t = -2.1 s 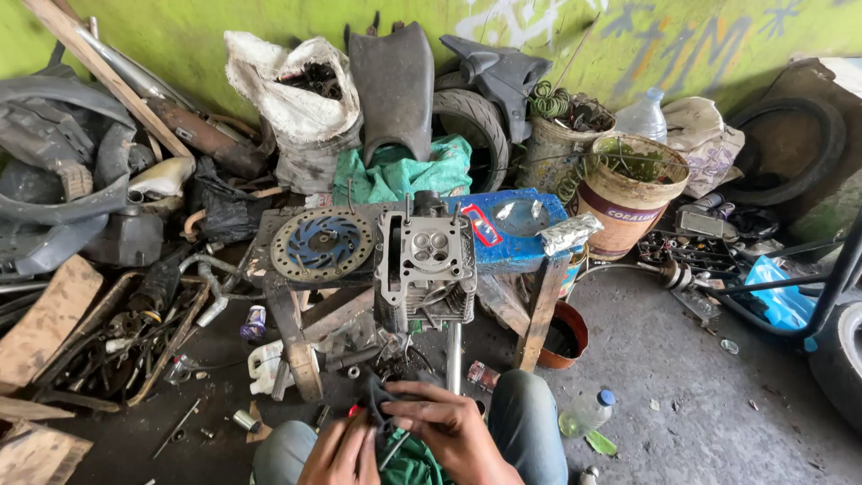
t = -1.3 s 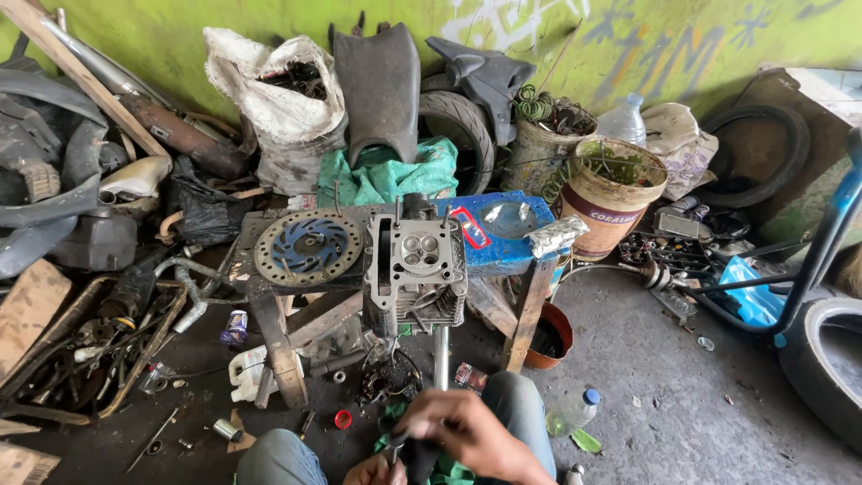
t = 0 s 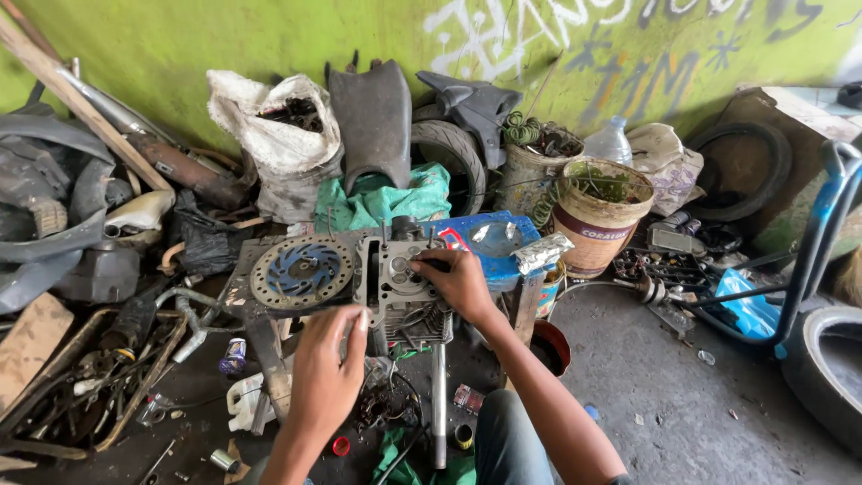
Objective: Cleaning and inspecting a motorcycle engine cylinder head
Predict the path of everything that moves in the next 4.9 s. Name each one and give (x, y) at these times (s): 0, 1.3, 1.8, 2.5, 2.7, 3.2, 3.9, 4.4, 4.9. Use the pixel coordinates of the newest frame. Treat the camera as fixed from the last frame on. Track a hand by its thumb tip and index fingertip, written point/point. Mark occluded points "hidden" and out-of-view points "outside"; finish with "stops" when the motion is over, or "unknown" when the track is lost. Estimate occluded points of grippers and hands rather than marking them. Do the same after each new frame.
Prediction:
black cleaning rag: hidden (459, 327) (390, 367) (391, 373) (384, 374) (399, 378) (384, 367) (382, 364) (463, 268)
left hand: (364, 327)/(366, 314) (405, 287)/(409, 263) (408, 283)/(412, 261) (415, 284)/(411, 247) (414, 284)/(412, 250) (412, 282)/(400, 254) (411, 283)/(399, 257) (410, 286)/(400, 261) (411, 290)/(403, 269)
right hand: (416, 267)/(419, 259) (457, 279)/(446, 283) (460, 295)/(414, 302) (508, 345)/(468, 349) (517, 360)/(478, 363) (542, 381)/(504, 380) (487, 354)/(455, 353) (471, 332)/(446, 330) (451, 272)/(449, 258)

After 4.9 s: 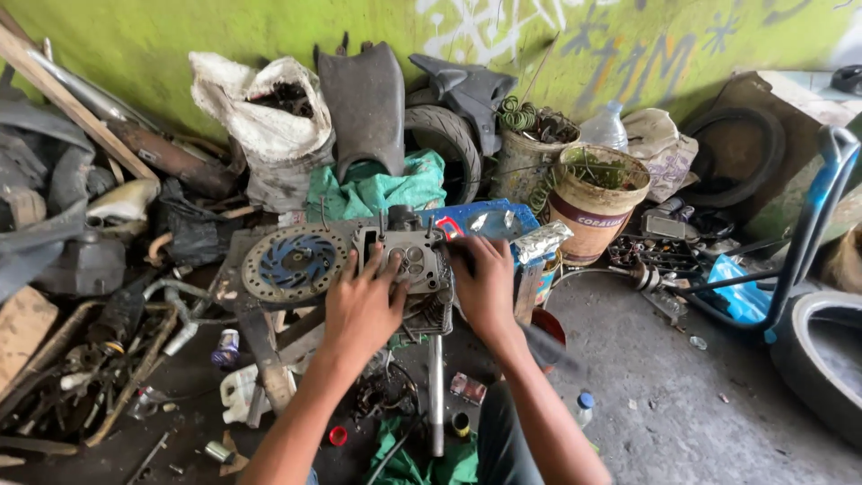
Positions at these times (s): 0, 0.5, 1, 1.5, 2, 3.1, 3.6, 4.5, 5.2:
black cleaning rag: (461, 256) (401, 259) (401, 249) (400, 250) (383, 235) (402, 229) (406, 251) (386, 236) (397, 234)
left hand: (408, 280)/(399, 258) (380, 293)/(336, 248) (370, 297)/(334, 269) (389, 304)/(339, 281) (393, 305)/(340, 286) (393, 309)/(341, 274) (389, 305)/(334, 268) (394, 307)/(353, 296) (394, 310)/(352, 300)
right hand: (449, 260)/(447, 246) (381, 280)/(381, 262) (388, 277)/(383, 249) (411, 265)/(392, 236) (383, 261)/(383, 234) (394, 253)/(385, 234) (406, 275)/(391, 262) (382, 256)/(378, 237) (390, 248)/(391, 228)

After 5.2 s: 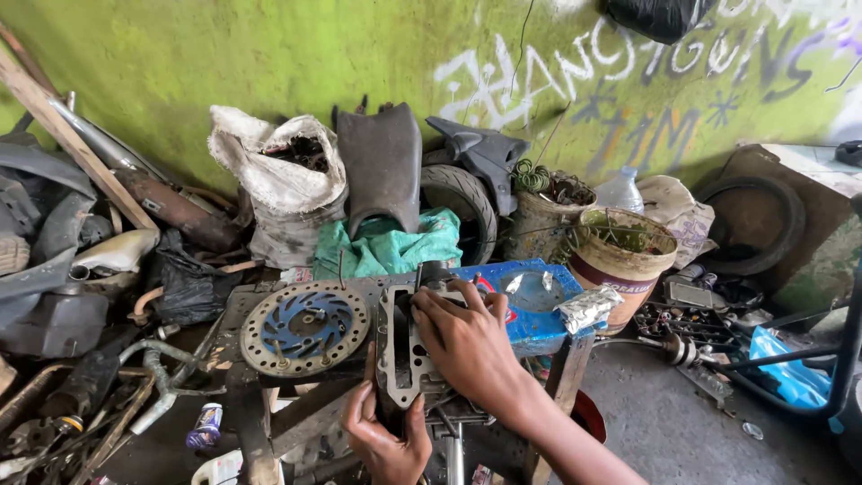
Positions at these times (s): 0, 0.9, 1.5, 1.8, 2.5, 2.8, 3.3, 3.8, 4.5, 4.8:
black cleaning rag: (428, 302) (437, 286) (457, 326) (434, 280) (431, 287) (433, 289) (436, 296) (448, 344) (457, 353) (449, 352)
right hand: (420, 319)/(420, 294) (422, 336)/(421, 299) (437, 366)/(449, 322) (397, 325)/(416, 287) (422, 333)/(424, 289) (423, 329)/(419, 288) (432, 341)/(424, 300) (454, 424)/(445, 361) (467, 425)/(464, 383) (449, 411)/(441, 370)

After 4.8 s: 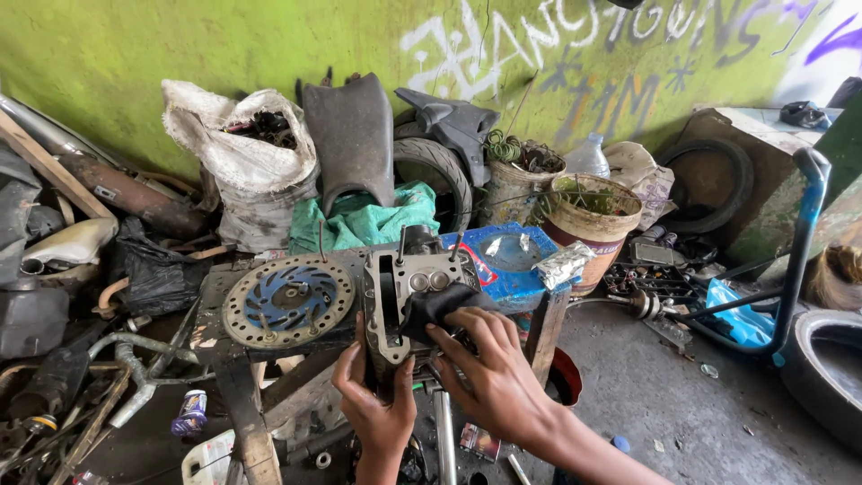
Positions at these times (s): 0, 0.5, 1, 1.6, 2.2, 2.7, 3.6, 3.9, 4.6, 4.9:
black cleaning rag: (438, 309) (442, 307) (479, 287) (481, 293) (477, 306) (492, 330) (486, 335) (478, 330) (483, 294) (466, 274)
right hand: (439, 363)/(431, 326) (427, 372)/(426, 331) (477, 300)/(470, 285) (478, 332)/(471, 311) (523, 319)/(472, 307) (496, 320)/(466, 309) (517, 305)/(472, 307) (491, 329)/(465, 321) (478, 315)/(472, 283) (477, 301)/(463, 265)

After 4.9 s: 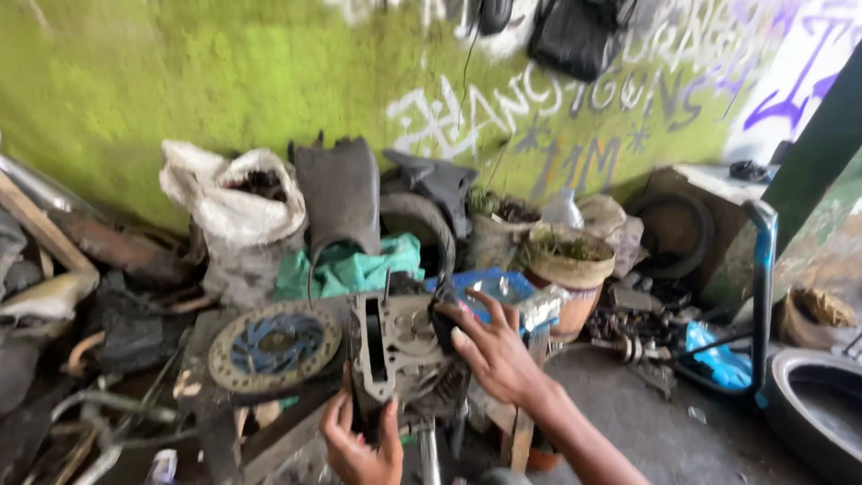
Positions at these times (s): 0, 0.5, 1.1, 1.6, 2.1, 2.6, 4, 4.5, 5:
black cleaning rag: (446, 313) (423, 293) (416, 305) (404, 304) (474, 324) (450, 346) (439, 355) (382, 377) (366, 388)
right hand: (457, 337)/(443, 305) (408, 338)/(399, 323) (419, 334)/(405, 309) (415, 321)/(400, 306) (488, 335)/(481, 320) (457, 360)/(443, 340) (399, 361)/(404, 356) (368, 401)/(359, 370) (389, 406)/(378, 391)

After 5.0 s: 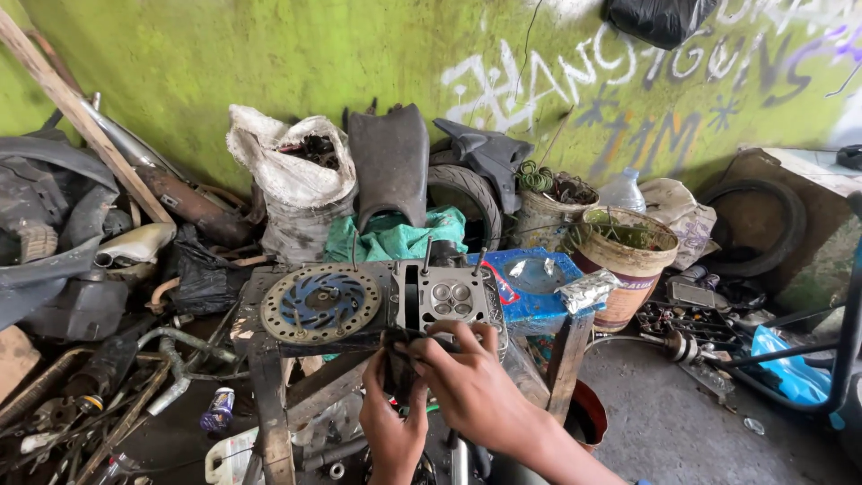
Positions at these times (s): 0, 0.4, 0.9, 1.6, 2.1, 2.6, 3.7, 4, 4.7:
black cleaning rag: (401, 350) (412, 305) (411, 333) (424, 341) (438, 349) (438, 344) (445, 341) stops
metal engine cylinder head: (442, 313) (443, 321) (441, 320) (443, 322) (444, 324) stops
right hand: (423, 369)/(413, 355) (411, 326)/(416, 303) (422, 334)/(413, 322) (425, 338)/(414, 324) (432, 320)/(419, 303) (426, 308)/(412, 297) (427, 318)/(420, 291) (430, 316)/(426, 290) (424, 310)/(422, 288)

